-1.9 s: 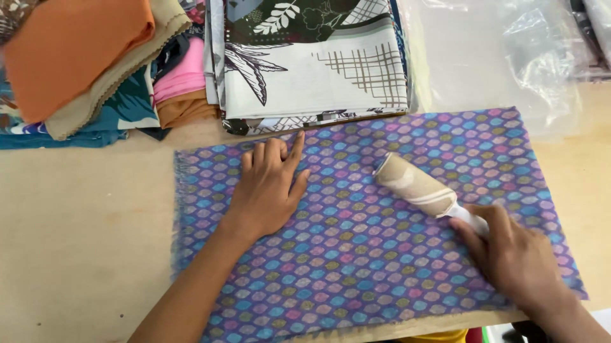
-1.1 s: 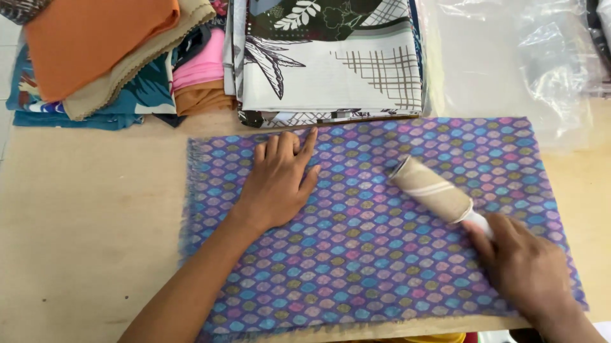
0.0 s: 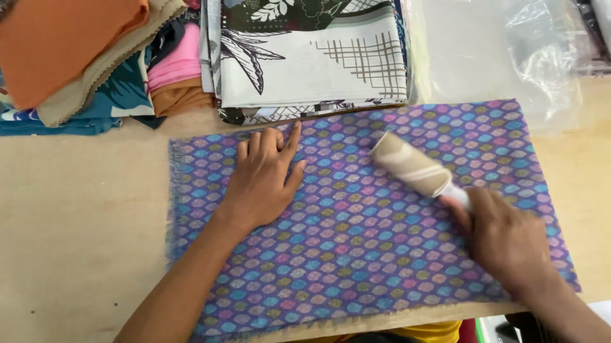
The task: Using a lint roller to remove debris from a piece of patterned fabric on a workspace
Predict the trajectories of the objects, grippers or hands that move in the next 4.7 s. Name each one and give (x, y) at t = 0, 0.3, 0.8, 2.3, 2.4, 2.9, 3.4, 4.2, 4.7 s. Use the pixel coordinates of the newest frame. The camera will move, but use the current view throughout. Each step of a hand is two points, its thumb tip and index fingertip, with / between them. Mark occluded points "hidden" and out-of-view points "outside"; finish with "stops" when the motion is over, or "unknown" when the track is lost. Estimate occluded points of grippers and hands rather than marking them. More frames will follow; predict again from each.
right hand: (455, 200)/(485, 206) (482, 192)/(510, 200) (488, 189)/(513, 194) (496, 175)/(517, 178) (515, 164)/(538, 179) (481, 199)/(502, 199) (516, 161)/(538, 174) (535, 175)/(554, 196) (520, 191)/(538, 207)

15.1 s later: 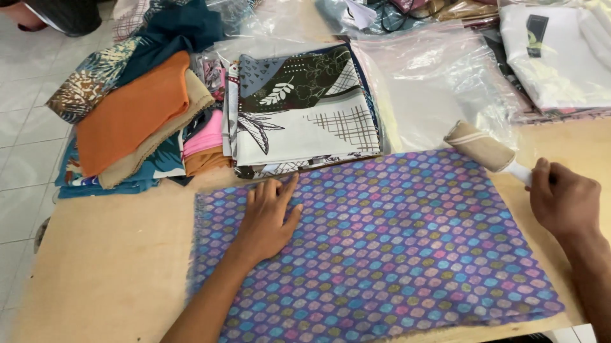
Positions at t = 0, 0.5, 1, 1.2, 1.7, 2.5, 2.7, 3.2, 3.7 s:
right hand: (543, 161)/(536, 185) (537, 162)/(527, 187) (527, 162)/(528, 183) (524, 146)/(534, 167) (522, 149)/(530, 176) (524, 150)/(516, 171) (509, 159)/(509, 187) (501, 166)/(500, 183) (531, 151)/(517, 166)

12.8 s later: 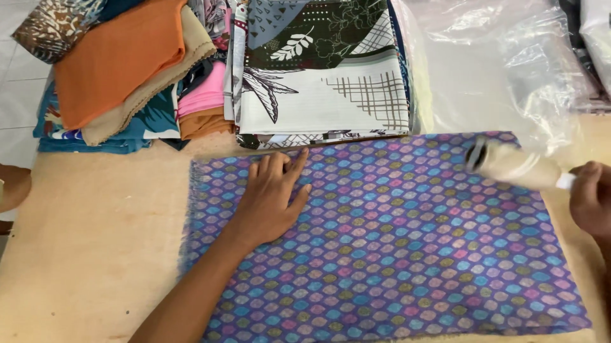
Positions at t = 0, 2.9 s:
right hand: (578, 169)/(558, 185) (591, 161)/(595, 156)

